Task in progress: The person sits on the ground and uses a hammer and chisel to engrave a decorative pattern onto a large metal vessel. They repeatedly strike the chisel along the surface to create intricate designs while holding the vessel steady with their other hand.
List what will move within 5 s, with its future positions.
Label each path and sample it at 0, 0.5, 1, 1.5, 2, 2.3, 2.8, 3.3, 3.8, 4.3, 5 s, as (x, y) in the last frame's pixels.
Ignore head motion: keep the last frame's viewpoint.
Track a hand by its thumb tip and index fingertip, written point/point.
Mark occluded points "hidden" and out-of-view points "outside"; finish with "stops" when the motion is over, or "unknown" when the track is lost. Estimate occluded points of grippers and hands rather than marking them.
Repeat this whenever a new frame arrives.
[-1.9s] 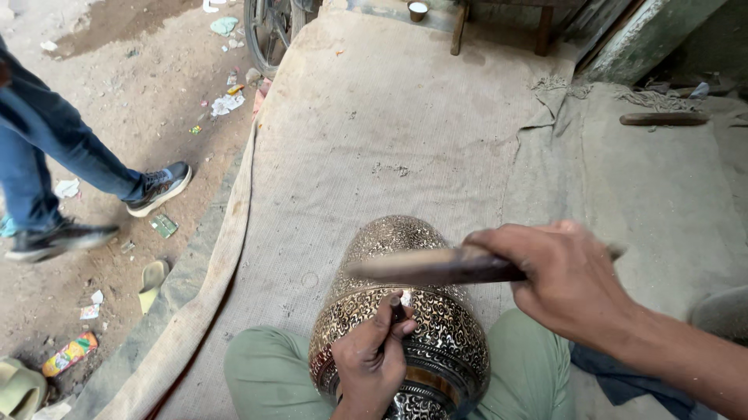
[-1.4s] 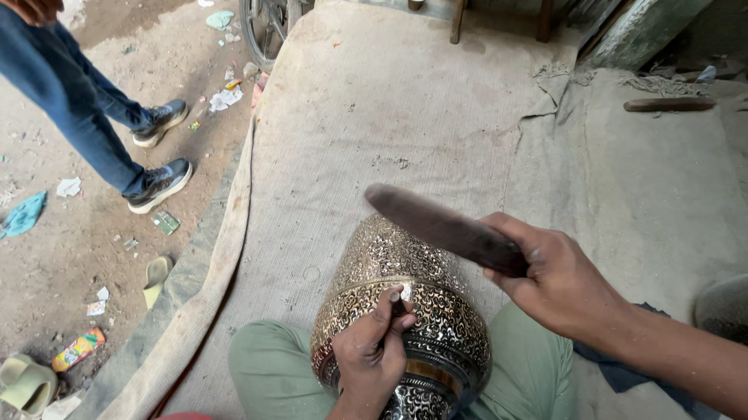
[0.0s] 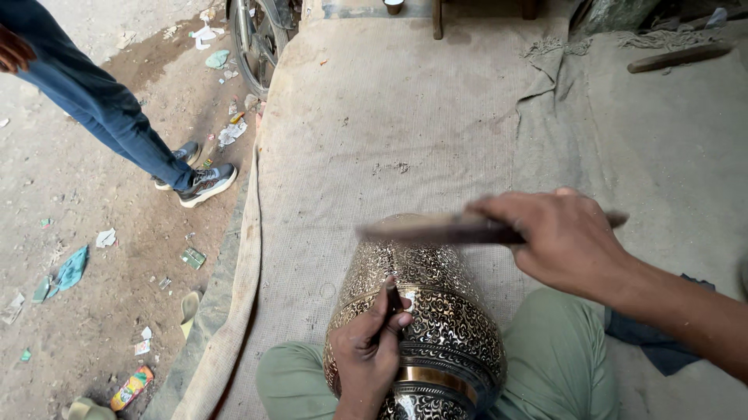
flat wooden mallet stick: (485, 229) (444, 219) (457, 245) (457, 252) (445, 225) (472, 256) (451, 267) (446, 258) (432, 250) (429, 235) (444, 270)
small metal chisel: (393, 299) (386, 299) (386, 301) (386, 301) (389, 300) (394, 300) (387, 323) (385, 319) (385, 315) (385, 318) (387, 322)
left hand: (396, 317)/(390, 279) (395, 316)/(386, 287) (396, 315)/(385, 285) (393, 313)/(389, 288) (396, 314)/(389, 285) (399, 319)/(394, 289) (392, 326)/(386, 307) (391, 323)/(377, 297) (390, 324)/(377, 297) (391, 326)/(376, 297) (395, 326)/(383, 300)
right hand: (505, 245)/(480, 223) (480, 255)/(459, 234) (482, 253)/(450, 235) (482, 260)/(449, 239) (475, 264)/(449, 239) (507, 263)/(469, 243) (464, 252)/(427, 236) (464, 246)/(435, 235) (467, 251)/(448, 236) (466, 255)/(429, 239) (482, 266)/(432, 239)

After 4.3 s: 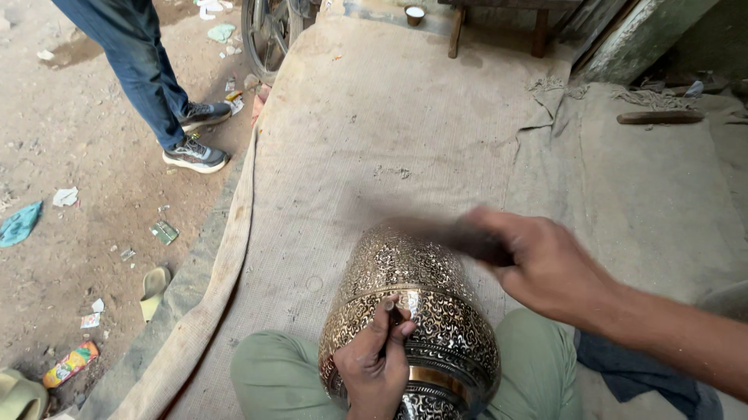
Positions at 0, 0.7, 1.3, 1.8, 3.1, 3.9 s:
flat wooden mallet stick: (456, 238) (466, 274) (455, 214) (425, 207) (433, 218) (439, 236)
small metal chisel: (394, 315) (396, 319) (391, 299) stops
left hand: (397, 324)/(389, 293) (401, 324)/(396, 297) (399, 309)/(390, 282) stops
right hand: (489, 262)/(456, 242) (503, 275)/(459, 242) (478, 235)/(454, 226) (480, 239)/(449, 231) (476, 244)/(449, 236) (475, 251)/(453, 234)

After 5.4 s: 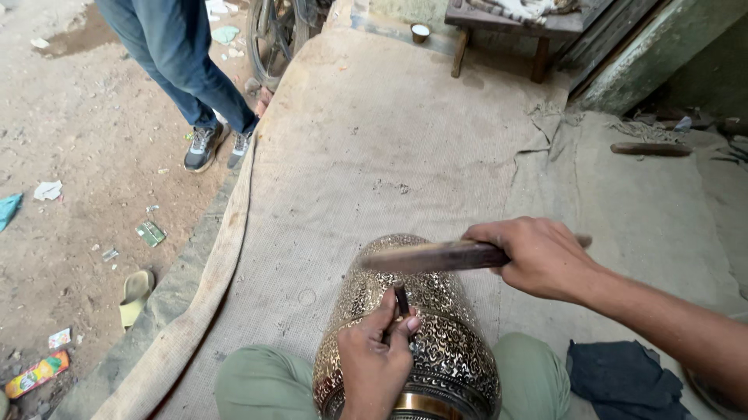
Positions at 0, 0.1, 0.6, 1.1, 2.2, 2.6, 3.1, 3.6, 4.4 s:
flat wooden mallet stick: (467, 254) (462, 212) (468, 261) (464, 255) (501, 352) (490, 381) (494, 344) (509, 283) (524, 303)
small metal chisel: (402, 301) (402, 302) (403, 301) (404, 302) (311, 312) (299, 277) (456, 324) stops
large engraved metal vase: (406, 331) (406, 331) (406, 331) (406, 331) (405, 338) (398, 342) (417, 344) stops
left hand: (408, 321)/(402, 292) (408, 319)/(398, 289) (407, 318)/(402, 296) (409, 321)/(403, 291) (316, 294)/(315, 273) (307, 276)/(295, 252) (458, 346)/(459, 307) stops
right hand: (487, 266)/(465, 242) (481, 268)/(460, 241) (496, 268)/(465, 247) (493, 275)/(461, 252) (487, 374)/(481, 372) (479, 395)/(469, 381) (514, 376)/(510, 340) (530, 315)/(517, 283) (557, 322)/(526, 296)

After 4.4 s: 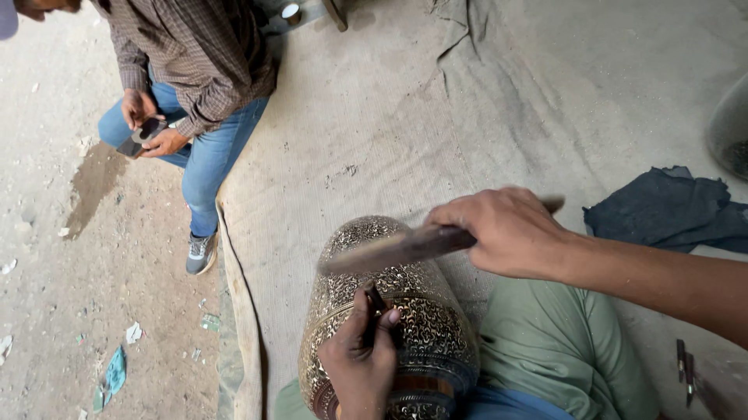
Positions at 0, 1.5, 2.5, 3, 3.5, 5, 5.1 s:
flat wooden mallet stick: (432, 240) (438, 234) (436, 220) (442, 262) (442, 222) (433, 256) (437, 243)
small metal chisel: (375, 300) (374, 296) (379, 312) (379, 319) (381, 319) (377, 310) (378, 311)
left hand: (390, 310)/(368, 283) (388, 312)/(371, 281) (389, 323)/(372, 291) (385, 327)/(371, 296) (383, 333)/(374, 298) (383, 326)/(371, 291) (381, 328)/(374, 292)
right hand: (472, 240)/(431, 233) (473, 238)/(445, 232) (447, 253)/(437, 229) (472, 258)/(436, 248) (463, 265)/(459, 244) (468, 265)/(442, 250) (467, 262)/(459, 255)

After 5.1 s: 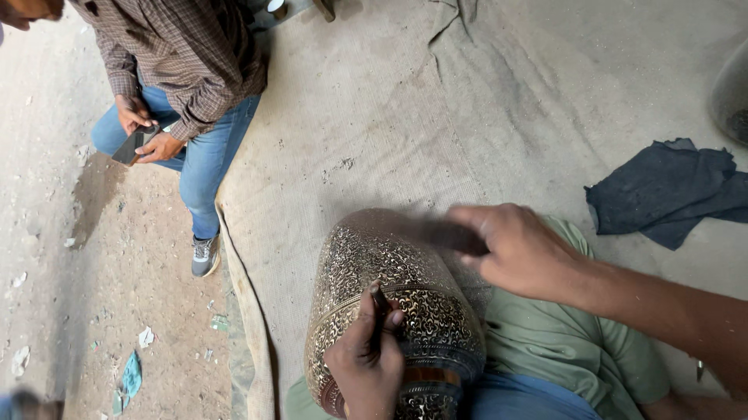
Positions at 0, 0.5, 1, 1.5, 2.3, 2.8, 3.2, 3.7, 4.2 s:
flat wooden mallet stick: (435, 232) (471, 256) (440, 257) (446, 271) (461, 284) (441, 290) (439, 289) (455, 227) (457, 252)
small metal chisel: (380, 303) (382, 320) (379, 323) (381, 328) (384, 335) (382, 333) (383, 335) (377, 319) (386, 316)
left hand: (384, 320)/(374, 285) (384, 331)/(374, 299) (387, 331)/(374, 303) (384, 341)/(375, 306) (385, 338)/(377, 310) (376, 344)/(373, 315) (376, 345)/(373, 314) (379, 328)/(370, 300) (388, 328)/(381, 296)
right hand: (467, 249)/(458, 242) (512, 248)/(481, 233) (467, 262)/(438, 233) (481, 261)/(443, 245) (495, 279)/(460, 253) (480, 286)/(452, 275) (474, 278)/(455, 260) (468, 262)/(457, 230) (496, 255)/(462, 238)

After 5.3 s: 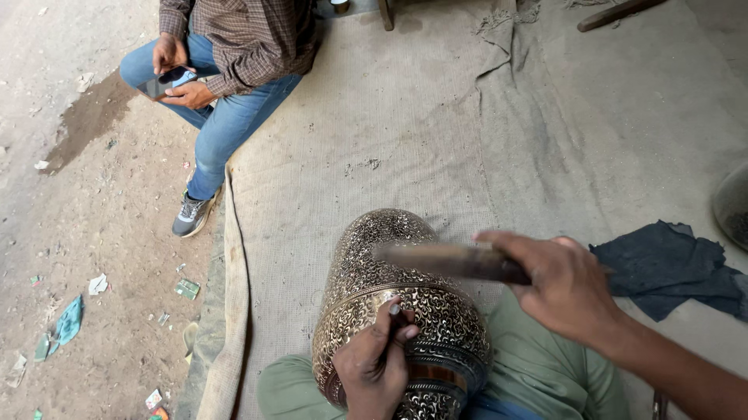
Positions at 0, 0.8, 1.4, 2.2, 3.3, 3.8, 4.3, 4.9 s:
flat wooden mallet stick: (482, 264) (454, 263) (459, 263) (448, 252) (475, 258) (454, 255) (458, 249) (443, 213)
small metal chisel: (397, 317) (390, 315) (387, 316) (389, 317) (383, 305) (389, 305) (384, 300) (383, 298)
left hand: (403, 325)/(396, 297) (389, 329)/(384, 293) (387, 326)/(376, 292) (390, 328)/(383, 294) (398, 314)/(388, 285) (390, 319)/(394, 284) (392, 313)/(385, 279) (393, 310)/(385, 282)
right hand: (515, 276)/(484, 244) (499, 262)/(448, 239) (489, 257)/(451, 237) (487, 267)/(442, 229) (512, 270)/(481, 243) (496, 260)/(461, 249) (485, 247)/(441, 243) (468, 256)/(462, 242)

